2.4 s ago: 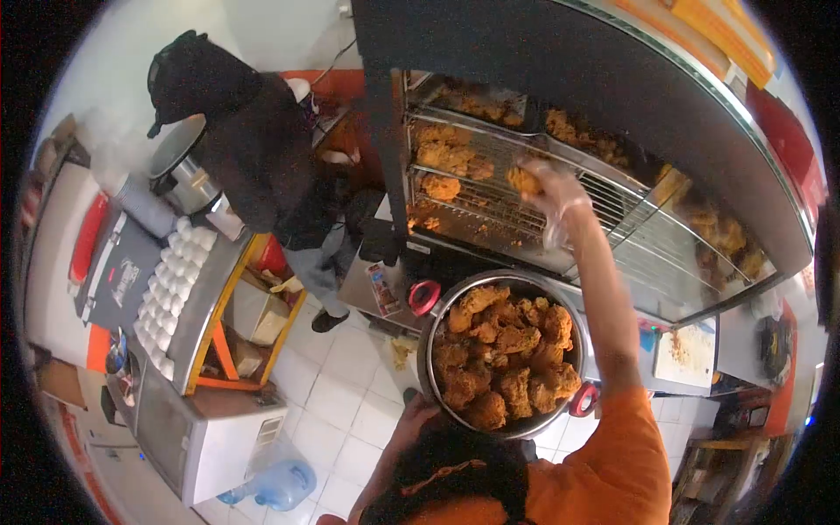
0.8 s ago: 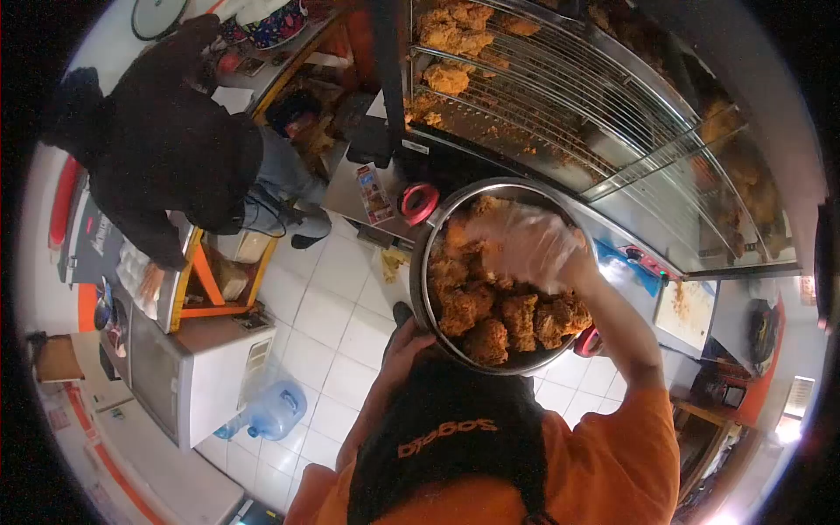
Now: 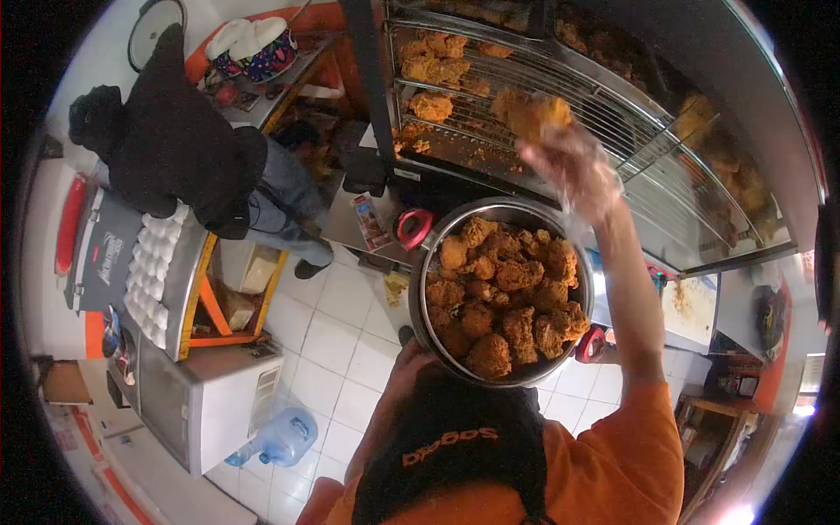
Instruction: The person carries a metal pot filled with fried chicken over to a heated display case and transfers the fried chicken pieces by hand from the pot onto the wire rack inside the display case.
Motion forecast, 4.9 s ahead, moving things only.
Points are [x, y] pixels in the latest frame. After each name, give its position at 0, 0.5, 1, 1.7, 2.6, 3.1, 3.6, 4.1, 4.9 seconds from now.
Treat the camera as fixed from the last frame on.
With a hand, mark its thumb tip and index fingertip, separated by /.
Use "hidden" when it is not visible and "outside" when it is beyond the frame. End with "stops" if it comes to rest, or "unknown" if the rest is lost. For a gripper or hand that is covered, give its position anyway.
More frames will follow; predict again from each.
fried chicken piece: [529, 114] [485, 69] [487, 62] stops
fried chicken piece: [518, 274] [518, 274] [513, 271] [519, 73] stops
fried chicken piece: hidden hidden hidden [505, 248] [516, 252] [532, 175] [471, 108] stops
right hand: [538, 149]/[537, 125] [516, 94]/[518, 62] [521, 284]/[525, 258] [508, 68]/[529, 73] [511, 265]/[516, 251] [532, 162]/[522, 154] [499, 135]/[494, 124] [502, 234]/[488, 217] [498, 262]/[496, 253]

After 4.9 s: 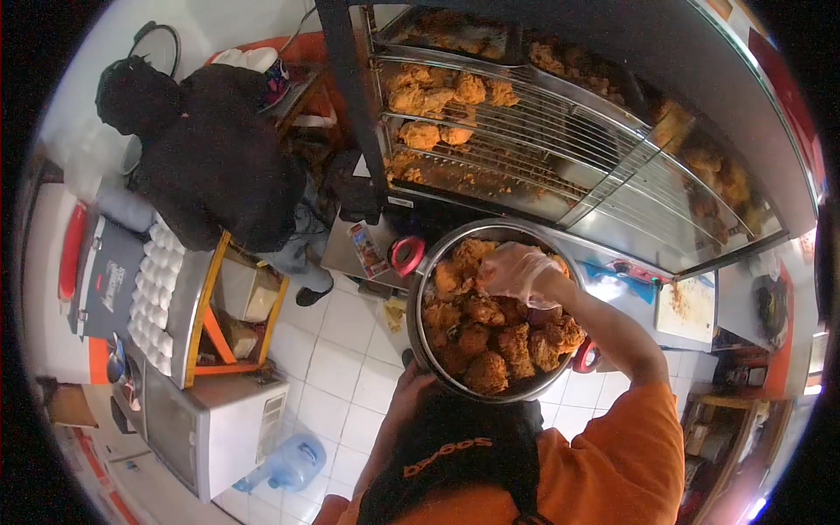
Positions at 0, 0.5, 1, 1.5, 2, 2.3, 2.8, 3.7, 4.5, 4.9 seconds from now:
large fried chicken piece: [503, 281] [517, 246] [500, 107] [486, 109] stops
fried chicken piece: [448, 276] [448, 276] [448, 276] [448, 276] [448, 273] [448, 274] [472, 221] [518, 99] [507, 94] [507, 94]
fried chicken piece: [441, 315] [441, 315] [441, 315] [441, 315] [441, 315] [441, 315] [441, 315] [441, 315] [438, 316] [444, 298]
right hand: [491, 282]/[489, 273] [551, 219]/[528, 212] [508, 124]/[503, 101] [511, 167]/[509, 130] [464, 283]/[453, 268] [467, 288]/[456, 278] [481, 240]/[473, 201] [516, 92]/[516, 84] [452, 322]/[445, 310] [455, 309]/[451, 294]

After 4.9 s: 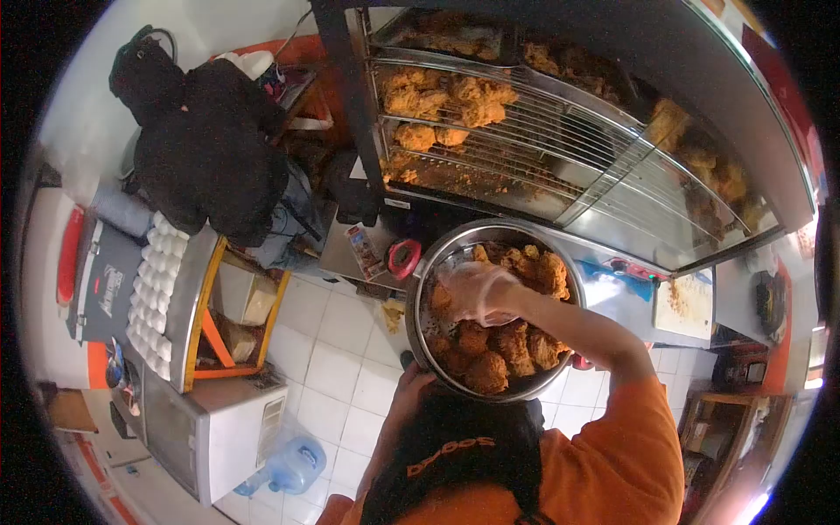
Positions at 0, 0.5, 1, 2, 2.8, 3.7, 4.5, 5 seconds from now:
fried chicken piece: [442, 298] [461, 239] hidden hidden hidden hidden hidden hidden
fried chicken piece: [472, 339] [472, 339] [472, 339] [467, 339] [528, 121] [498, 93] stops
fried chicken piece: [479, 311] [479, 311] [479, 311] [479, 311] [479, 311] [472, 316] [449, 292] [460, 248]
right hand: [453, 309]/[449, 294] [466, 246]/[463, 223] [515, 86]/[520, 75] [481, 332]/[469, 324] [547, 111]/[538, 107] [478, 319]/[467, 297] [463, 310]/[431, 299] [469, 278]/[467, 218]

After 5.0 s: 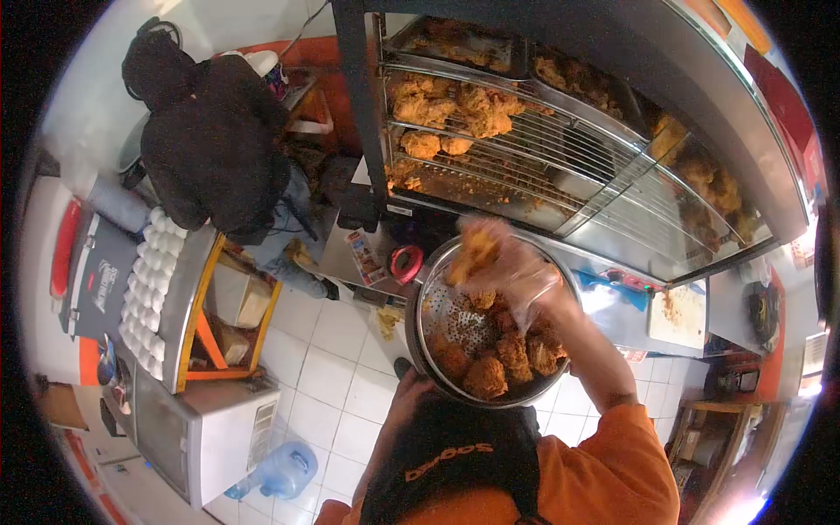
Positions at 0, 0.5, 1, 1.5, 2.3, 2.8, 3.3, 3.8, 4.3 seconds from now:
fried chicken piece: [472, 256] [536, 123] [543, 127] stops
fried chicken drumstick: [482, 294] [482, 294] [482, 294] [475, 280] [467, 288] [461, 293] stops
fried chicken piece: [451, 361] [451, 361] [451, 361] [451, 361] [454, 317] [542, 122] [522, 133] stops
fried chicken piece: [549, 284] [549, 284] [549, 284] [549, 284] [549, 284] [549, 284] [549, 284] [544, 274] [444, 334]
fried chicken piece: hidden hidden hidden hidden hidden [541, 313] [541, 313] [541, 313] [524, 302]
right hand: [473, 285]/[473, 226] [530, 138]/[534, 110] [560, 152]/[563, 133] [478, 299]/[474, 289] [464, 324]/[459, 298] [543, 132]/[560, 123] [540, 223]/[550, 218] [552, 267]/[555, 263] [520, 290]/[525, 268]

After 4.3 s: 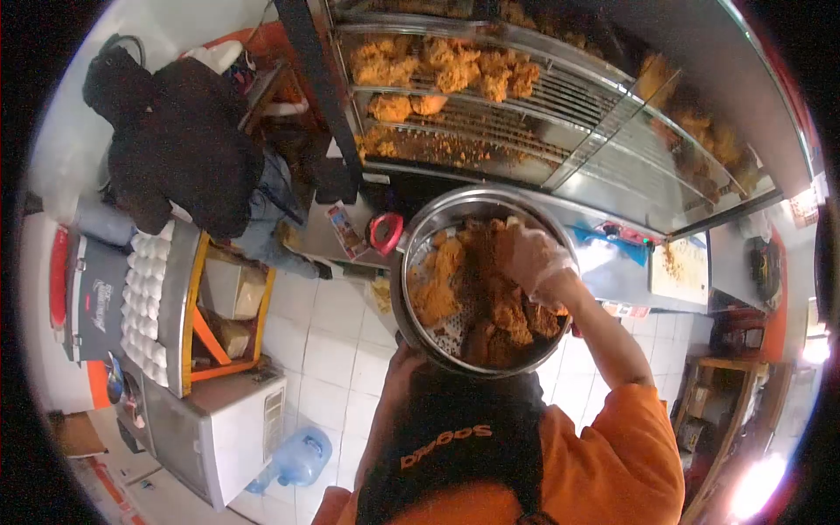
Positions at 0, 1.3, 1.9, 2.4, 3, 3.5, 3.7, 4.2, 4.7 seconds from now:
fried chicken piece: [514, 262] [526, 79] stops
fried chicken piece: [558, 298] [558, 298] [559, 282] [546, 131] [551, 84] [547, 77] stops
fried chicken piece: hidden [531, 271] [531, 271] [531, 271] [531, 271] [530, 270] [524, 267] [508, 174] [429, 113]
right hand: [509, 250]/[513, 226] [539, 80]/[552, 67] [553, 288]/[549, 265] [574, 140]/[570, 107] [541, 86]/[551, 82] [539, 276]/[530, 262] [528, 281]/[532, 250] [501, 186]/[501, 165] [466, 131]/[467, 115]

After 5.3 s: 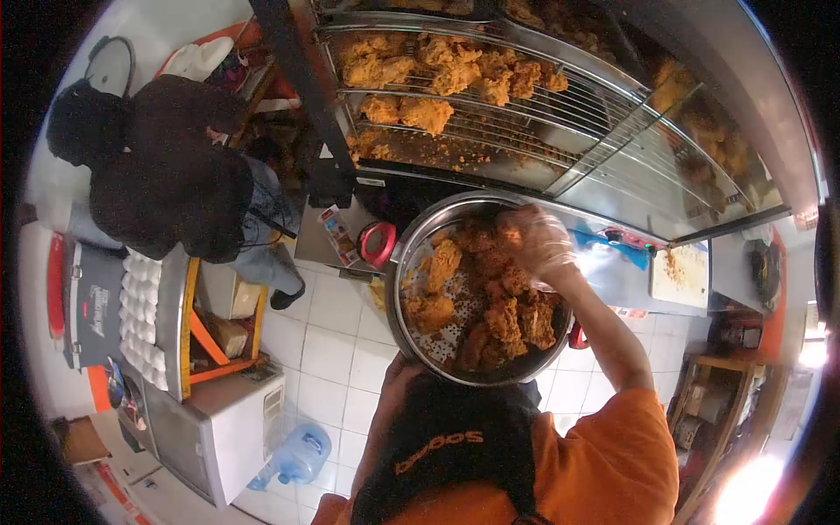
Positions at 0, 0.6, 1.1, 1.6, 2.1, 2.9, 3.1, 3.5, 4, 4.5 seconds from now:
fried chicken drumstick: [442, 264] [442, 264] [442, 264] [442, 264] [442, 264] [451, 270] [457, 274] [502, 127] stops
fried chicken piece: [511, 234] [434, 262] [421, 275] [421, 275] [421, 275] [421, 275] [421, 275] [421, 275] [421, 275] [433, 280]
fried chicken piece: [474, 238] [475, 240] [477, 243] [495, 150] [466, 112] hidden hidden hidden hidden hidden
right hand: [515, 234]/[513, 217] [465, 231]/[455, 222] [476, 254]/[475, 228] [508, 150]/[500, 143] [478, 97]/[464, 88] [460, 271]/[443, 250] [477, 263]/[458, 245] [495, 147]/[511, 127] [453, 255]/[434, 233] [457, 275]/[447, 253]

